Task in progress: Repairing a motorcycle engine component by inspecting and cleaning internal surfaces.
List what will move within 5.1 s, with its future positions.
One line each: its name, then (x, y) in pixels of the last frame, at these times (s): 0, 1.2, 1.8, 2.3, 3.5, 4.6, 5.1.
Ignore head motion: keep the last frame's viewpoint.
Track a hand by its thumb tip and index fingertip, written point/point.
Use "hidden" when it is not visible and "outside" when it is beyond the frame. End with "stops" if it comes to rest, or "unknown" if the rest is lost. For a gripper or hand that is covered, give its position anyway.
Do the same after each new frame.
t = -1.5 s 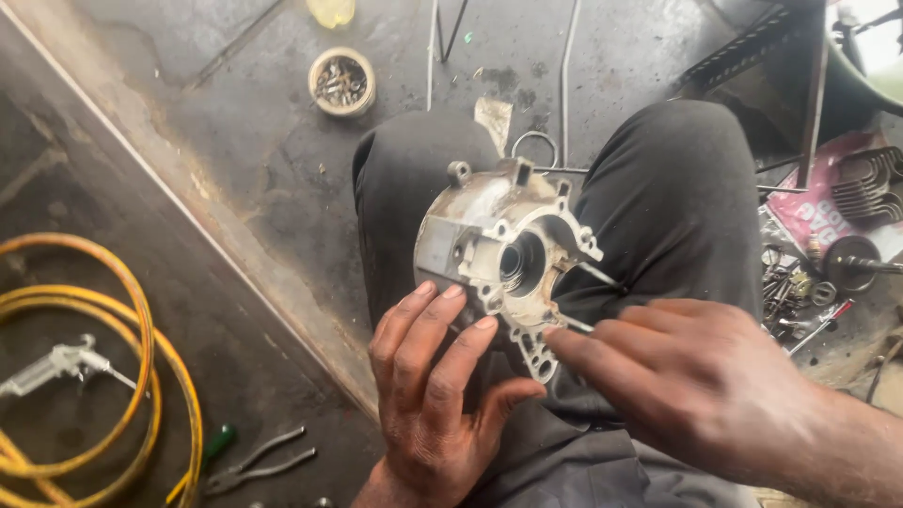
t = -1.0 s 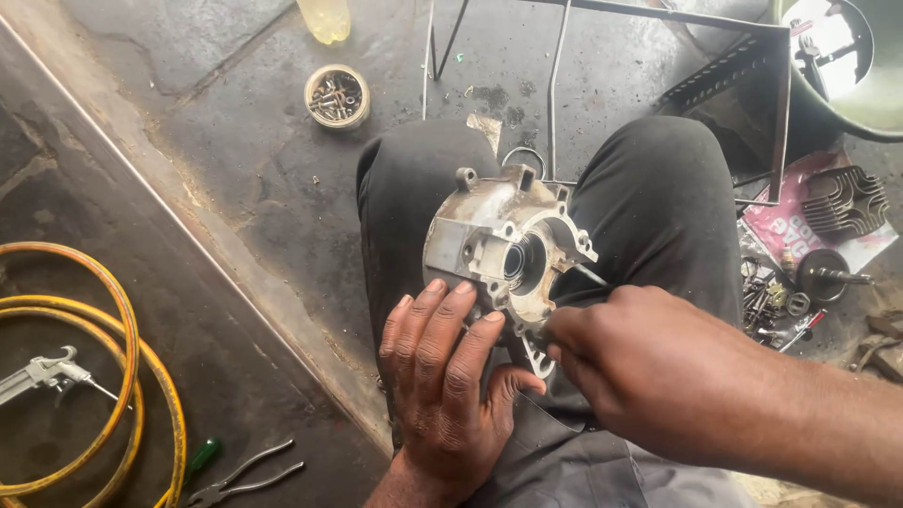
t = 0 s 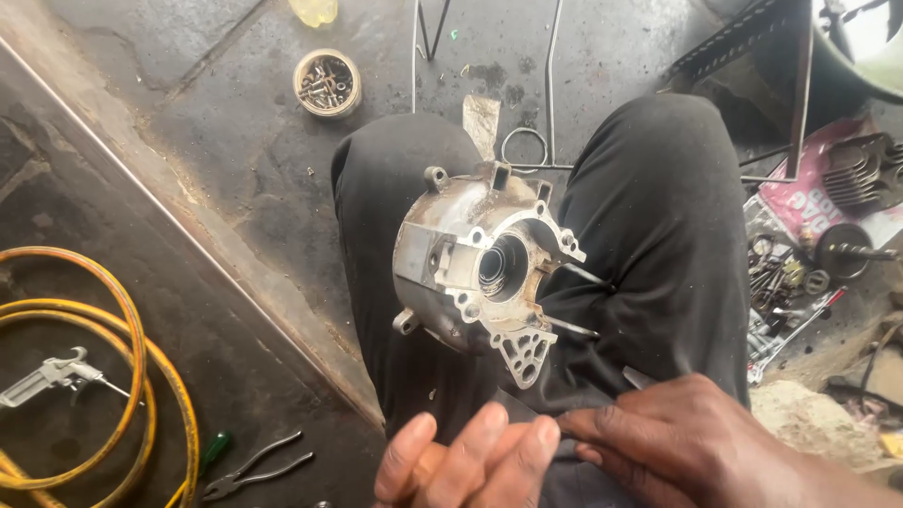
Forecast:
aluminium crankcase half: (480, 261) (471, 271) (477, 262) (508, 206) (532, 168) (534, 232) (527, 233)
short dark scraper blade: (635, 380) (542, 334) (567, 340) hidden hidden (529, 306) (536, 322)
left hand: (539, 420)/(536, 437) (511, 384)/(489, 341) (532, 400)/(457, 328) (580, 331)/(561, 277) (599, 87)/(560, 37) (513, 150)/(539, 150) (542, 210)/(536, 170)
right hand: (591, 458)/(569, 428) (569, 375)/(596, 381) (603, 367)/(591, 339) (585, 358)/(578, 331) (599, 338)/(592, 311) (552, 328)/(552, 293) (551, 338)/(552, 303)

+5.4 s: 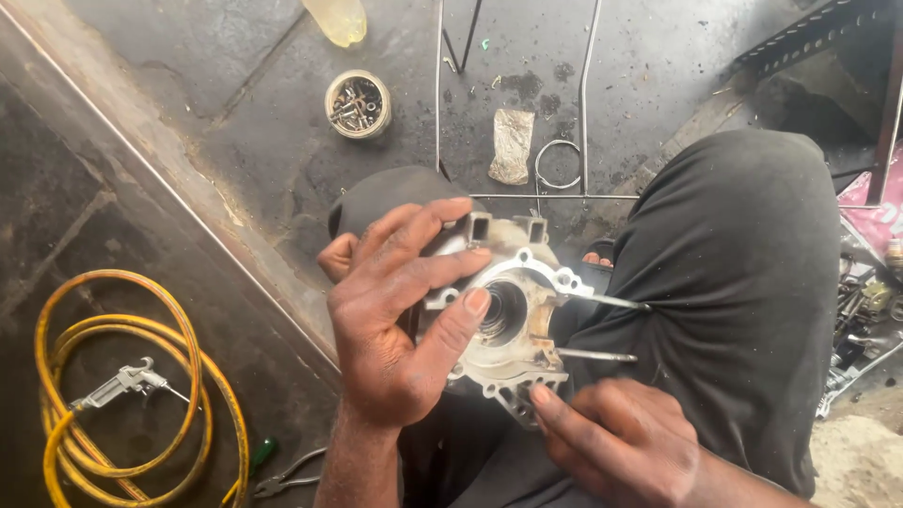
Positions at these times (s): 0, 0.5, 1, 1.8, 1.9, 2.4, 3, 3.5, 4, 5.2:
aluminium crankcase half: (499, 310) (488, 318) (485, 313) (475, 314) (476, 308) (467, 309) stops
short dark scraper blade: (525, 398) (522, 403) (517, 398) (505, 392) (491, 386) (497, 385) stops
left hand: (485, 304)/(480, 264) (453, 308)/(459, 270) (462, 304)/(464, 272) (458, 300)/(462, 268) (458, 300)/(462, 270) (432, 291)/(459, 263) stops
right hand: (552, 407)/(542, 387) (542, 409)/(533, 388) (534, 406)/(522, 381) (526, 398)/(509, 374) (521, 393)/(504, 372) (524, 392)/(507, 371) (513, 392)/(508, 378) (507, 387)/(512, 379) (504, 390)/(510, 379) (513, 389)/(511, 382)

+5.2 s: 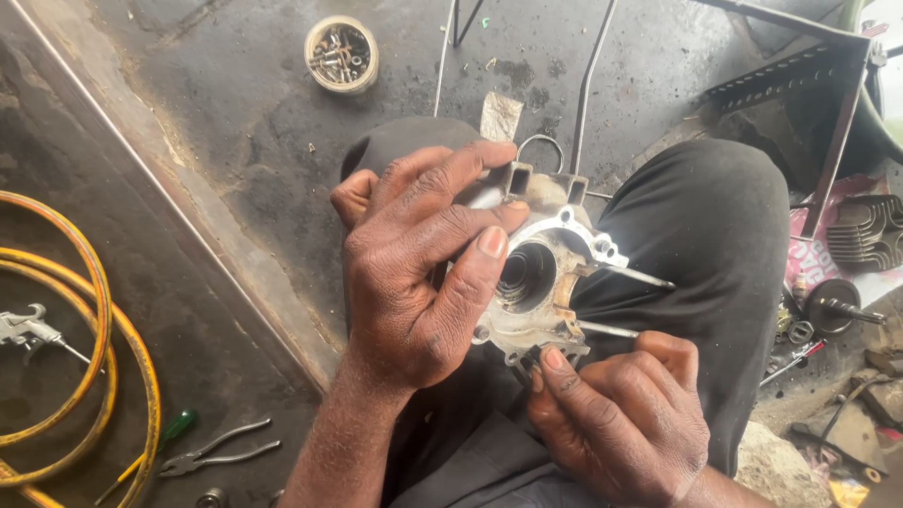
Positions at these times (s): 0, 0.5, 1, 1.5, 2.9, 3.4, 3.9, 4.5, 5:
aluminium crankcase half: (532, 270) (529, 270) (535, 278) (527, 291) (541, 269) (529, 265) (521, 262) (510, 259) (508, 258)
short dark scraper blade: (532, 361) (530, 360) (517, 365) (539, 413) (574, 341) (497, 345) (491, 339) (483, 336) (493, 341)
left hand: (495, 239)/(517, 215) (494, 239)/(519, 216) (477, 229)/(499, 148) (472, 229)/(493, 146) (478, 224)/(498, 137) (444, 220)/(488, 150) (441, 217)/(478, 153) (442, 215)/(480, 159) (445, 220)/(484, 162)
right hand: (539, 366)/(549, 357) (535, 368)/(551, 357) (529, 376)/(536, 357) (549, 408)/(551, 395) (575, 356)/(582, 335) (512, 353)/(513, 332) (502, 343)/(509, 322) (496, 340)/(494, 322) (497, 345)/(503, 332)

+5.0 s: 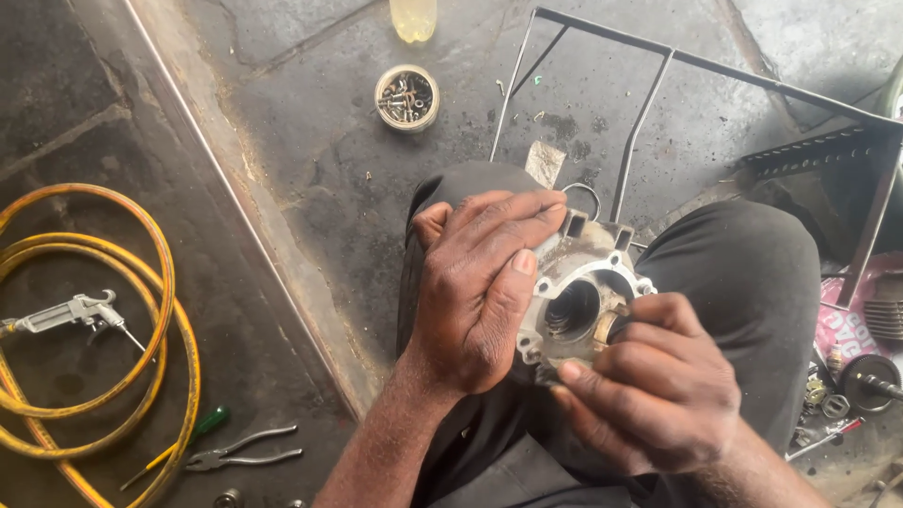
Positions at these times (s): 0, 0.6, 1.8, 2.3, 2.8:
aluminium crankcase half: (576, 301) (585, 309) (573, 316) (564, 313) (558, 312)
short dark scraper blade: (550, 375) (554, 356) (547, 352) (537, 353) (529, 311)
left hand: (525, 262)/(558, 216) (524, 261)/(557, 215) (505, 273)/(546, 231) (500, 278)/(546, 242) (497, 275)/(545, 248)
right hand: (552, 380)/(562, 367) (563, 361)/(575, 348) (556, 369)/(561, 355) (538, 362)/(548, 349) (539, 328)/(549, 313)

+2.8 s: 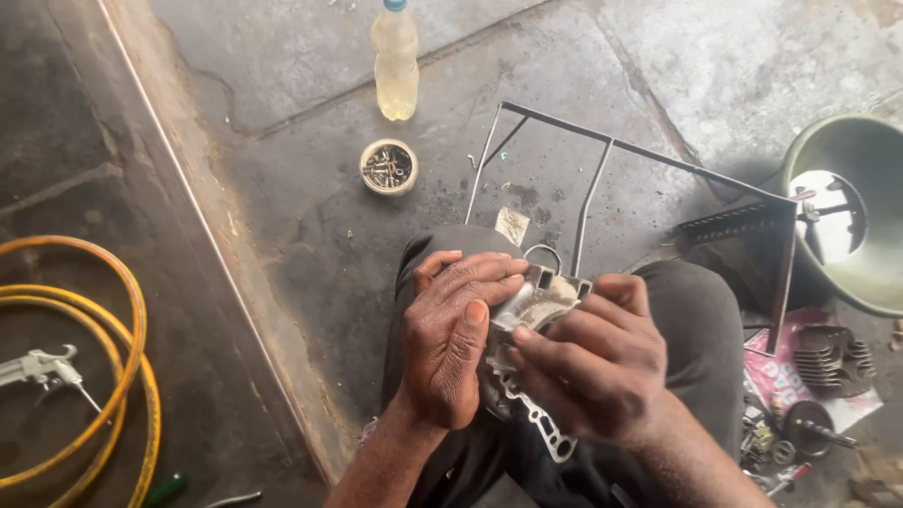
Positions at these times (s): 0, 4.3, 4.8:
aluminium crankcase half: (532, 339) (622, 414) (622, 414)
short dark scraper blade: (506, 340) (666, 419) (673, 413)
right hand: (516, 356)/(524, 341) (732, 452)/(737, 436) outside/(559, 493)

